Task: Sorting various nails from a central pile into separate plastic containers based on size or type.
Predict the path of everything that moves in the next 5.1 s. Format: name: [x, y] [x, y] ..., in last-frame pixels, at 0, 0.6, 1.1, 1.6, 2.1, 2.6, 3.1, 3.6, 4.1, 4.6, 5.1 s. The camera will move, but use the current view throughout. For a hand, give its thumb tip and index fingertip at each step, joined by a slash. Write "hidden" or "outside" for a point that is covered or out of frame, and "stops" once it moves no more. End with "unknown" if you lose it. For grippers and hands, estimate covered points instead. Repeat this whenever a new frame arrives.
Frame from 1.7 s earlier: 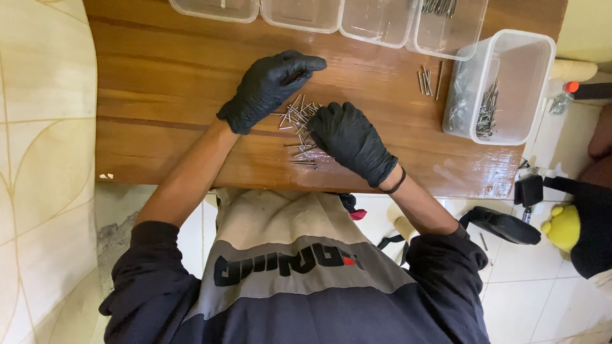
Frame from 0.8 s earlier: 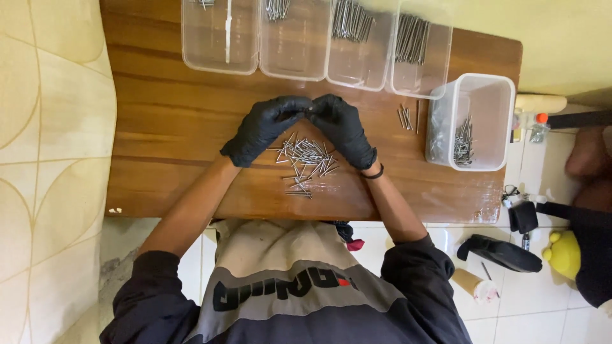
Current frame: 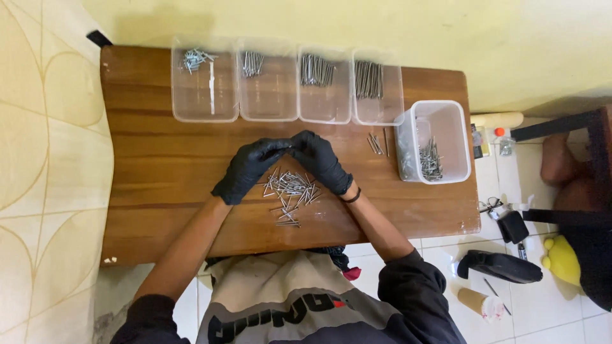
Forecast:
steel nail: [290, 147] [335, 63] [333, 64] hidden hidden hidden hidden hidden hidden hidden hidden
steel nail: hidden hidden hidden hidden hidden [317, 182] [307, 154] [283, 144] [289, 146] [331, 95] [334, 63]
right hand: [289, 152]/[291, 144] [333, 61]/[338, 58] [342, 56]/[340, 57] [312, 149]/[312, 149] [319, 181]/[323, 178] [323, 183]/[321, 178] [307, 158]/[308, 151] [286, 147]/[288, 140] [286, 148]/[290, 142] [334, 85]/[335, 81] [345, 54]/[344, 61]

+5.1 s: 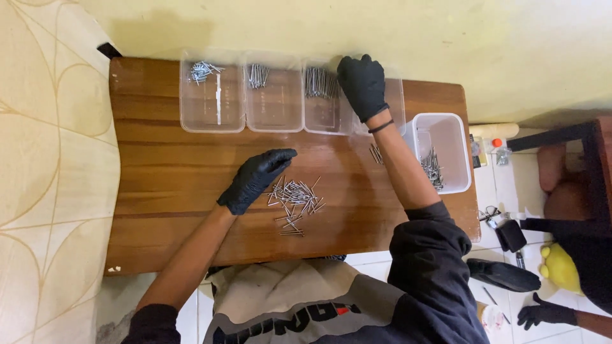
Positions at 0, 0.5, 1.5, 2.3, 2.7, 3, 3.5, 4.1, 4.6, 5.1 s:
steel nail: hidden hidden hidden hidden [281, 193] [288, 149] [290, 152] [296, 153] [330, 82] hidden
left hand: [288, 169]/[292, 151] [287, 160]/[290, 151] stops
right hand: [349, 68]/[348, 75] [346, 81]/[347, 86] [289, 172]/[276, 177] [286, 205]/[283, 210] [283, 198]/[280, 192] [289, 154]/[294, 147] [290, 153]/[294, 148] [297, 155]/[299, 150] [337, 73]/[340, 79] [330, 84]/[328, 87]

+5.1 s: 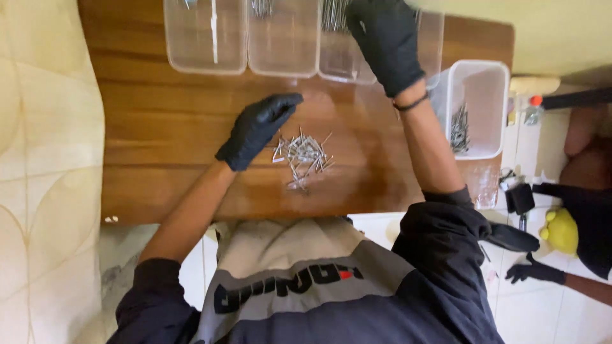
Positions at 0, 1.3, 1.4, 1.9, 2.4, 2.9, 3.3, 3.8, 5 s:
steel nail: hidden hidden [297, 173] [306, 102] [296, 102] [300, 100] [370, 2] [357, 4] hidden
right hand: [357, 14]/[354, 17] [313, 161]/[301, 166] [310, 161]/[301, 164] [312, 110]/[310, 105] [295, 103]/[303, 96] [299, 104]/[305, 99] outside/[376, 0] outside [300, 189]/[303, 177]

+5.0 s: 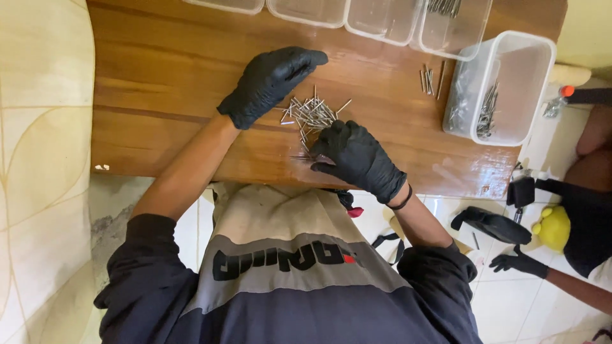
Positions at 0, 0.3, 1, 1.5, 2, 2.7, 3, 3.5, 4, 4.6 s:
small bunch of steel nails: [303, 159] [305, 160] [325, 115] [321, 57] [318, 59] [325, 59] [334, 56] [325, 62] [324, 65] outside
right hand: [310, 160]/[314, 148] [312, 159]/[314, 156] [324, 120]/[326, 113] [325, 60]/[329, 51] [317, 65]/[324, 53] [327, 61]/[333, 51] [339, 59]/[340, 50] [324, 61]/[325, 57] [327, 68]/[326, 67] outside

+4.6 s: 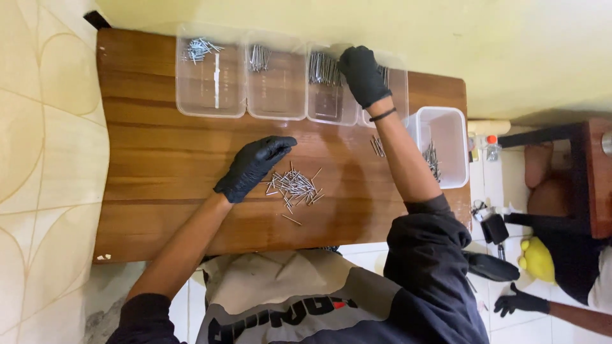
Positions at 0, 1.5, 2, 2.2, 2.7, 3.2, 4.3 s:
small bunch of steel nails: [339, 69] [292, 138] [297, 136] [290, 138] [295, 140] [299, 141] [336, 63]
left hand: [286, 154]/[292, 141] [287, 146]/[291, 136] [290, 144]/[292, 129] [289, 144]/[292, 128] [289, 149]/[293, 135] stops
right hand: [339, 59]/[348, 74] [296, 144]/[294, 135] [299, 141]/[301, 130] [292, 143]/[295, 135] [294, 142]/[297, 137] [299, 144]/[302, 136] [350, 51]/[349, 55]

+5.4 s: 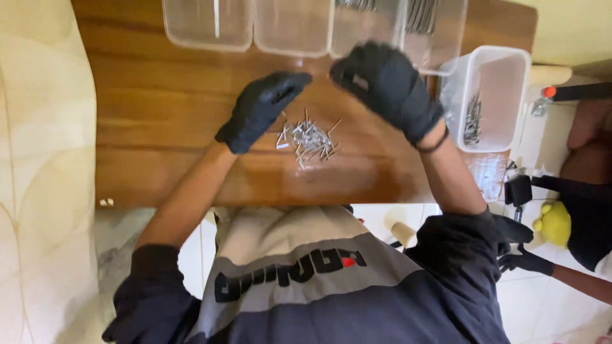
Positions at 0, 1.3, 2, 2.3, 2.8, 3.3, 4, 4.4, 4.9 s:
steel nail: hidden hidden [329, 150] [322, 104] [314, 85] [308, 84] outside outside hidden
right hand: [334, 76]/[341, 73] [348, 142]/[348, 139] [346, 142]/[342, 152] [326, 114]/[326, 104] [310, 93]/[312, 88] [309, 91]/[309, 83] outside outside [356, 68]/[357, 66]

